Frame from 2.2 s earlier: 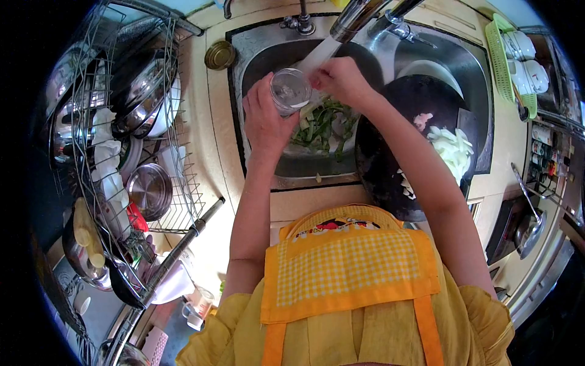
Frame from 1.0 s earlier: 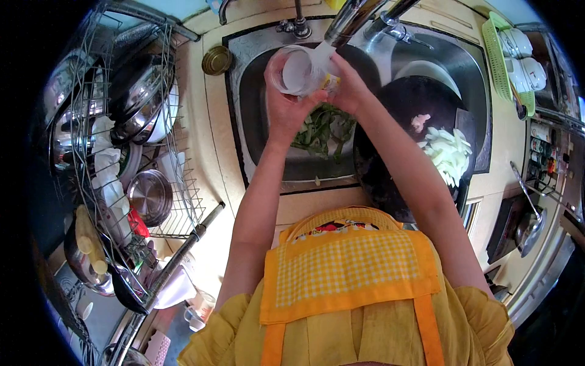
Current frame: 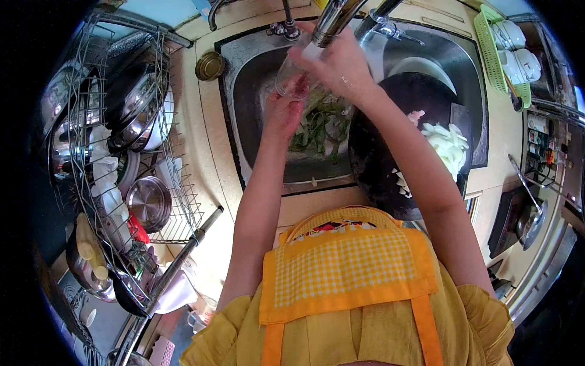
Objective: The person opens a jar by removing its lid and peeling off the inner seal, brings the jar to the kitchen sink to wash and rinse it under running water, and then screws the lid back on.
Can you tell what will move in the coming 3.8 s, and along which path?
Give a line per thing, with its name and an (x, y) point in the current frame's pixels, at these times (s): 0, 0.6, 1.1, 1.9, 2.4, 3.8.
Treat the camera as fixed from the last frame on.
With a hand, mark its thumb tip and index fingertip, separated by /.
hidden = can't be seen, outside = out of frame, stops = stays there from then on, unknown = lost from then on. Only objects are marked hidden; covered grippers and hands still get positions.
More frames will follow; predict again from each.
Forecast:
clear plastic jar with yellow label: (300, 69) (318, 82) (310, 78) (301, 81) (287, 82) (304, 127)
gold jar lid: (210, 66) (210, 66) (210, 66) (210, 66) (210, 66) (283, 73)
left hand: (293, 83)/(298, 74) (306, 100)/(333, 80) (294, 81)/(291, 69) (312, 97)/(290, 57) (276, 79)/(273, 64) (293, 84)/(288, 70)
right hand: (297, 53)/(304, 28) (332, 48)/(327, 57) (329, 54)/(317, 62) (307, 72)/(303, 66) (300, 59)/(301, 69) (297, 93)/(291, 99)

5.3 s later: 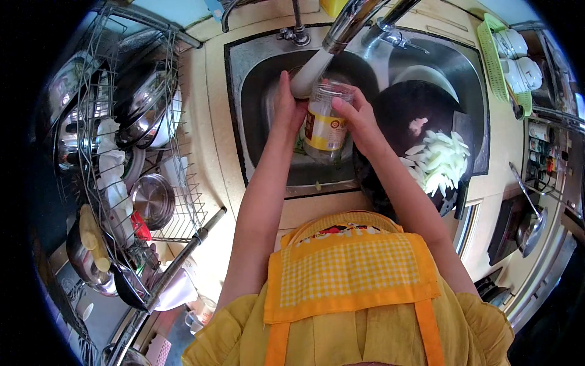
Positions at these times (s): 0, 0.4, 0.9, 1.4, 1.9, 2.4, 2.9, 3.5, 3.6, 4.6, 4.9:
clear plastic jar with yellow label: (326, 124) (318, 106) (309, 89) (297, 98) (297, 108) (306, 102) (302, 80) (370, 62) (371, 62) (313, 85) (296, 90)
gold jar lid: (300, 82) (289, 87) (270, 111) (268, 113) (268, 114) (269, 111) (285, 99) (311, 83) (311, 85) hidden hidden
left hand: (284, 71)/(306, 70) (273, 76)/(289, 73) (254, 107)/(262, 98) (253, 109)/(259, 99) (254, 109)/(260, 101) (255, 104)/(267, 96) (288, 76)/(300, 69) (288, 67)/(321, 68) (287, 69)/(321, 69) (328, 104)/(304, 77) (313, 108)/(284, 87)
right hand: (333, 100)/(333, 88) (309, 109)/(330, 78) (298, 101)/(318, 66) (299, 103)/(312, 72) (300, 107)/(299, 85) (314, 65)/(281, 84) (291, 79)/(302, 50) (386, 55)/(395, 37) (384, 56)/(395, 38) (310, 78)/(315, 54) (305, 56)/(297, 57)

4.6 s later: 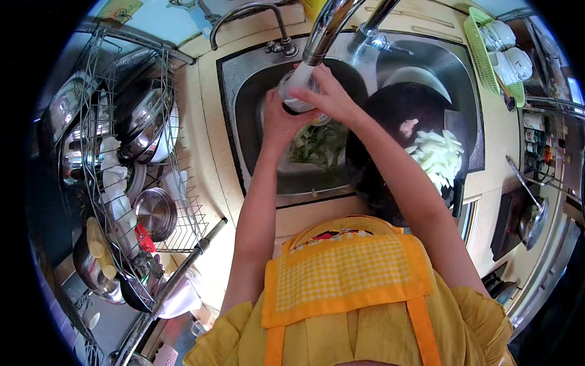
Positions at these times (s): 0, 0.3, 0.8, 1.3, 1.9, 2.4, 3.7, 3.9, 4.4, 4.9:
clear plastic jar with yellow label: (302, 95) (287, 101) (300, 85) (291, 125) (292, 154) (309, 162) (319, 219) (350, 283) (343, 330) outside
gold jar lid: hidden hidden hidden hidden (289, 178) (295, 184) (252, 175) (235, 191) (262, 212) (291, 225)
left hand: (317, 113)/(293, 88) (304, 117)/(275, 99) (315, 100)/(285, 74) (299, 130)/(280, 121) (264, 137)/(298, 138) (279, 148)/(306, 152) (266, 175)/(236, 146) (262, 211)/(237, 164) (288, 219)/(258, 184) (313, 233)/(291, 196)
right hand: (298, 89)/(301, 65) (291, 69)/(284, 69) (354, 59)/(349, 47) (378, 62)/(388, 58) (302, 131)/(303, 118) (306, 143)/(309, 139) (326, 199)/(301, 190) (375, 293)/(325, 259) (344, 330)/(349, 329) outside

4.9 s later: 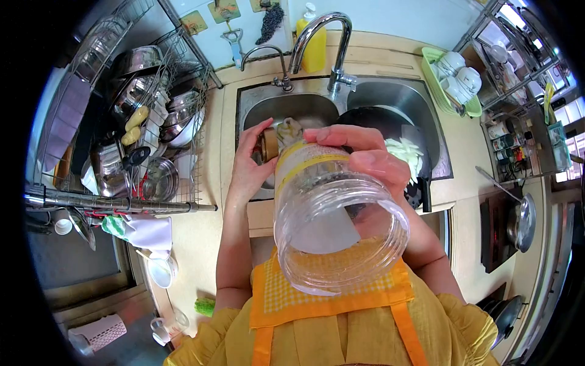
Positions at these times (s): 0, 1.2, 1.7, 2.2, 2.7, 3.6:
clear plastic jar with yellow label: (329, 210) (308, 157) (346, 225) (453, 314) (441, 356) outside
gold jar lid: (267, 145) (230, 180) (350, 233) (449, 270) (460, 353) outside
left hand: (281, 158)/(270, 122) (229, 158)/(246, 146) (274, 140)/(273, 123) (460, 262)/(461, 263) (459, 357)/(459, 352) outside
right hand: (318, 232)/(325, 159) (299, 213)/(334, 116) (380, 220)/(342, 195) (435, 326)/(466, 308) (428, 354)/(445, 361) outside

